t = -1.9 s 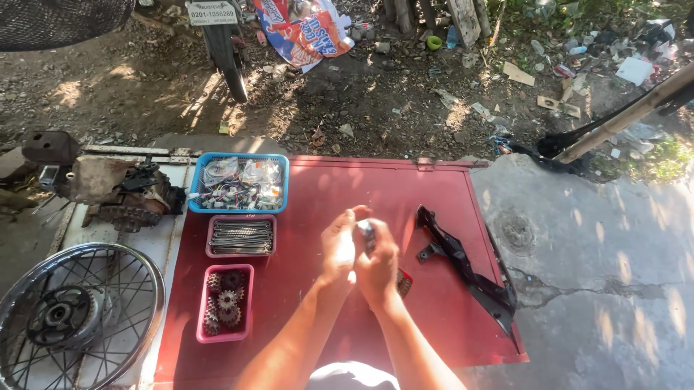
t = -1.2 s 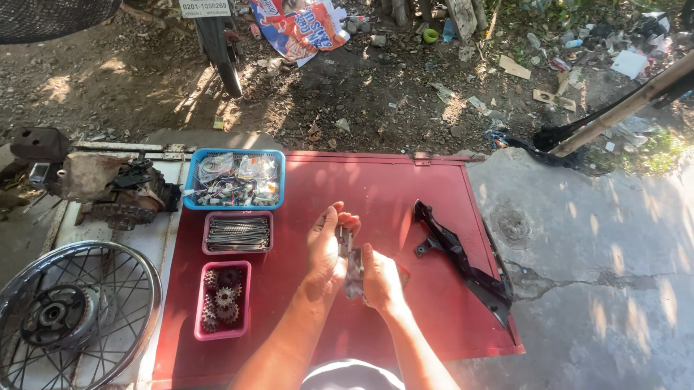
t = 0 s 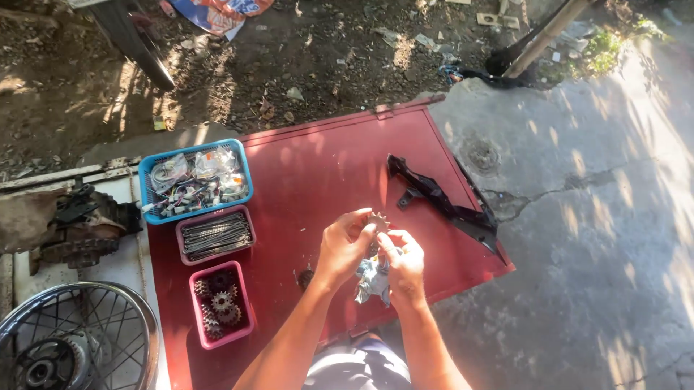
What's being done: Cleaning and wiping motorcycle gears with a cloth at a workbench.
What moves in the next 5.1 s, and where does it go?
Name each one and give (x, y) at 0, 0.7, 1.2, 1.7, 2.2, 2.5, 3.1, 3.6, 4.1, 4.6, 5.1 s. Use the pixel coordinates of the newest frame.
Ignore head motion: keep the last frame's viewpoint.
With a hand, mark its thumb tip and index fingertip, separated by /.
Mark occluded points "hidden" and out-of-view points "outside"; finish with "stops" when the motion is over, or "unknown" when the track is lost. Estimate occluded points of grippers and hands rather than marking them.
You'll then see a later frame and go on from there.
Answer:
blue-grey cloth rag: (372, 278) (396, 268) (381, 286) (364, 287) (359, 291) (360, 290) (359, 290) (356, 289) (336, 294) (340, 293) (336, 297)
small metal sprocket: (378, 223) (396, 230) (386, 255) (371, 253) (365, 257) (364, 260) (364, 260) (365, 259) hidden hidden hidden
left hand: (375, 231)/(373, 215) (392, 232)/(391, 223) (384, 257)/(387, 259) (368, 259)/(366, 258) (362, 259)/(357, 257) (362, 261)/(358, 259) (360, 264)/(358, 261) (358, 265)/(356, 261) (329, 274)/(333, 276) (288, 308)/(286, 308) (290, 300)/(290, 297)
right hand: (380, 236)/(382, 235) (392, 242)/(395, 239) (380, 266)/(382, 267) (365, 261)/(369, 263) (360, 261)/(364, 266) (363, 261)/(365, 264) (362, 263)/(362, 268) (362, 264)/(365, 269) (331, 269)/(331, 269) (305, 292)/(312, 279) (299, 300)/(308, 285)

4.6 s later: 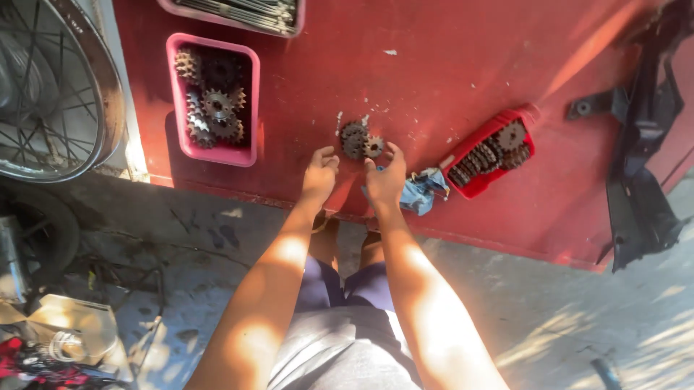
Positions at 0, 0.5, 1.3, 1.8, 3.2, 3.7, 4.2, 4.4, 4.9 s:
blue-grey cloth rag: (419, 192) (407, 181) (363, 184) (376, 200) outside hidden hidden hidden hidden
left hand: (335, 159)/(332, 152) (342, 150)/(344, 141) (367, 134)/(370, 139) (356, 147)/(358, 179) unknown
right hand: (369, 158)/(389, 141) (355, 153)/(378, 135) (368, 146)/(362, 146) (445, 131)/(440, 130) unknown

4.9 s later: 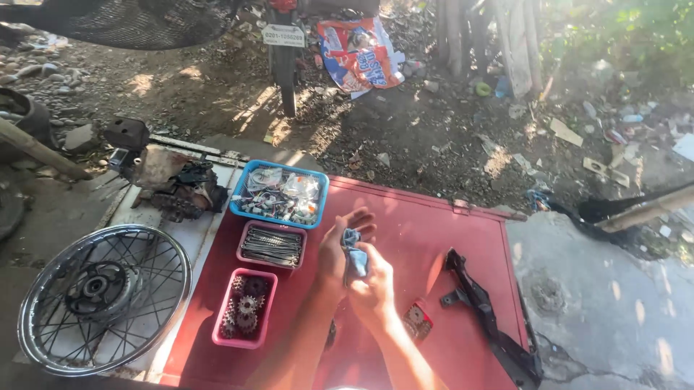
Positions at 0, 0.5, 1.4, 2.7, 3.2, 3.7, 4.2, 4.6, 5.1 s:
blue-grey cloth rag: (355, 255) (372, 241) (378, 250) (389, 236) (391, 233) (373, 240) (356, 259) (369, 243) (386, 243)
left hand: (340, 219)/(363, 212) (358, 238)/(374, 229) (364, 237)/(376, 228) (399, 279)/(363, 217) (327, 270)/(312, 233) (358, 247)/(355, 222) (352, 240)/(354, 222) (367, 232)/(369, 215) (381, 235)/(382, 218)
right hand: (352, 275)/(348, 248) (365, 260)/(361, 241) (360, 272)/(359, 261) (380, 234)/(380, 226) (383, 226)/(383, 221) (366, 238)/(370, 227) (343, 258)/(343, 248) (359, 249)/(360, 234) (376, 243)/(376, 229)

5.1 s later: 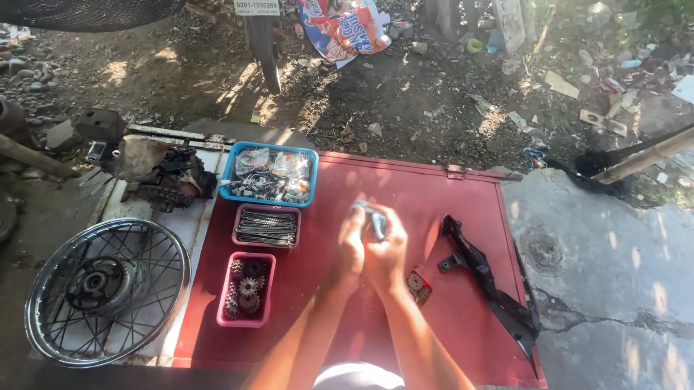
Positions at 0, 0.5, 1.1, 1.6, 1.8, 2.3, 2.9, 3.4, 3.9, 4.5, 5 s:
blue-grey cloth rag: (375, 221) (379, 213) (377, 221) (381, 212) (374, 228) (378, 241) (373, 237) (370, 230) (365, 235) (378, 230) (378, 231)
left hand: (369, 213)/(369, 196) (377, 227)/(374, 207) (373, 224)/(372, 200) (363, 217)/(369, 203) (353, 223)/(374, 209) (351, 224)/(366, 211) (361, 226)/(368, 203) (347, 219)/(365, 204) (341, 212)/(358, 201) (358, 220)/(372, 208) (357, 222)/(370, 210)
right hand: (365, 222)/(363, 207) (359, 231)/(365, 214) (382, 226)/(368, 224) (376, 211)/(370, 218) (380, 210)/(375, 220) (368, 227)/(385, 214) (356, 240)/(363, 231) (354, 232)/(359, 226) (352, 240)/(353, 236) (363, 233)/(359, 230) (363, 234)/(362, 235)

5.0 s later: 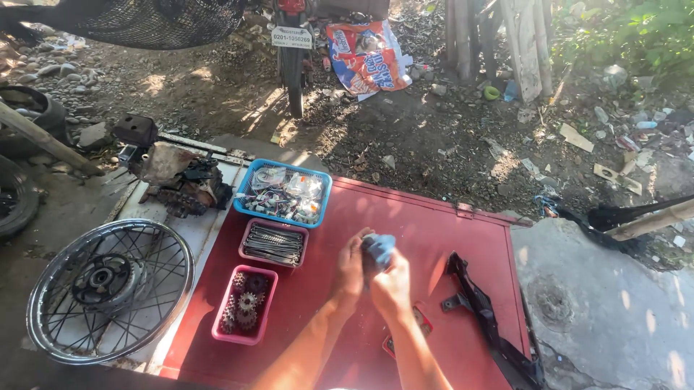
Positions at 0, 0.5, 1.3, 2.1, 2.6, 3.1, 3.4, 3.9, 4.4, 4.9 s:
blue-grey cloth rag: (378, 250) (394, 243) (388, 250) (376, 258) (388, 247) (386, 247) (375, 250) (401, 245) (381, 260) (399, 243)
left hand: (359, 240)/(373, 231) (371, 247)/(380, 233) (365, 247)/(376, 235) (356, 244)/(369, 235) (369, 247)/(375, 234) (363, 243)/(376, 230) (356, 241)/(364, 226) (380, 258)/(387, 235) (363, 249)/(372, 230) (378, 258)/(385, 233)
right hand: (363, 252)/(363, 253) (380, 252)/(380, 242) (380, 261)/(377, 249) (364, 267)/(364, 252) (375, 254)/(376, 250) (372, 252)/(372, 244) (362, 256)/(360, 244) (392, 248)/(388, 247) (370, 263)/(367, 254) (387, 247)/(385, 244)

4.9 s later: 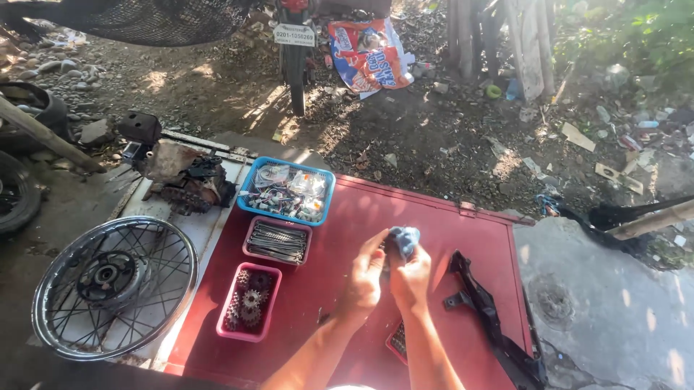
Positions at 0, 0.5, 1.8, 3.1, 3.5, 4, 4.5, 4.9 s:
blue-grey cloth rag: (402, 243) (387, 253) (377, 254) (384, 248) (374, 252) (385, 257) (395, 244) (391, 243)
small metal sprocket: (387, 248) hidden hidden hidden hidden (366, 255) hidden hidden
left hand: (381, 258)/(388, 233) (370, 245)/(378, 228) (357, 240)/(369, 230) (359, 247)/(375, 235) (352, 241)/(367, 226) (355, 236)/(366, 225) (375, 267)/(375, 253) (380, 235)/(378, 235)
right hand: (391, 247)/(388, 244) (374, 259)/(372, 248) (365, 263)/(362, 255) (378, 259)/(370, 245) (365, 260)/(359, 250) (374, 257)/(378, 248) (381, 247)/(378, 245) (380, 248)/(385, 238)

